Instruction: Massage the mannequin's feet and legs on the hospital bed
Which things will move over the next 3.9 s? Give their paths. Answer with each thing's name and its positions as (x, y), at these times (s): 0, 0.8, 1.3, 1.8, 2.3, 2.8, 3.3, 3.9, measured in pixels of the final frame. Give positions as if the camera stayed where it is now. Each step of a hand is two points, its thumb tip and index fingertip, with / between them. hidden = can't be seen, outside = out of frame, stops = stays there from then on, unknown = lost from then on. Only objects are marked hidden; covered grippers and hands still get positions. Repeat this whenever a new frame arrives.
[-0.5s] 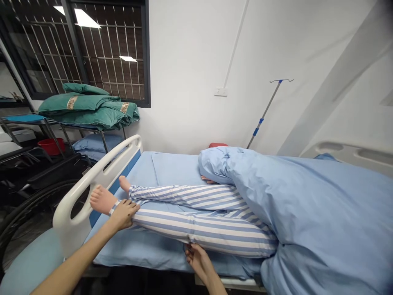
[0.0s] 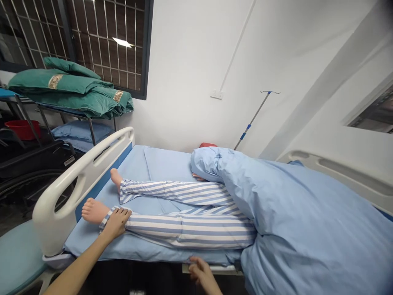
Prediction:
left hand: (122, 225)/(132, 215) (123, 224)/(131, 214) (124, 228)/(132, 215) (114, 229)/(110, 225) (96, 226)/(93, 226) (135, 205)/(136, 205) (134, 209)/(133, 212) (132, 210)/(132, 212)
right hand: (190, 264)/(190, 259) (174, 218)/(173, 221) (146, 214)/(147, 208) (137, 219)/(142, 217) stops

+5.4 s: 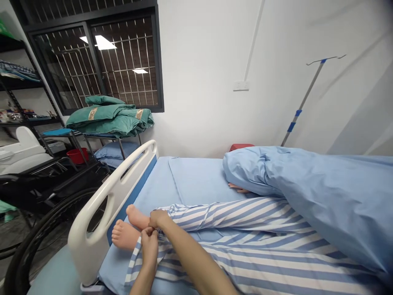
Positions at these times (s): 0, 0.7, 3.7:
right hand: (150, 229)/(152, 220) (158, 218)/(158, 204) (157, 223)/(155, 220)

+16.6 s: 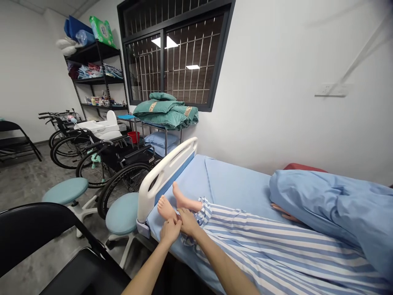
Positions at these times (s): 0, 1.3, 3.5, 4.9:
mannequin's right leg in striped pajamas: (246, 227) (243, 222) (240, 219) (239, 220)
right hand: (179, 220)/(177, 211) (186, 208)/(186, 200) stops

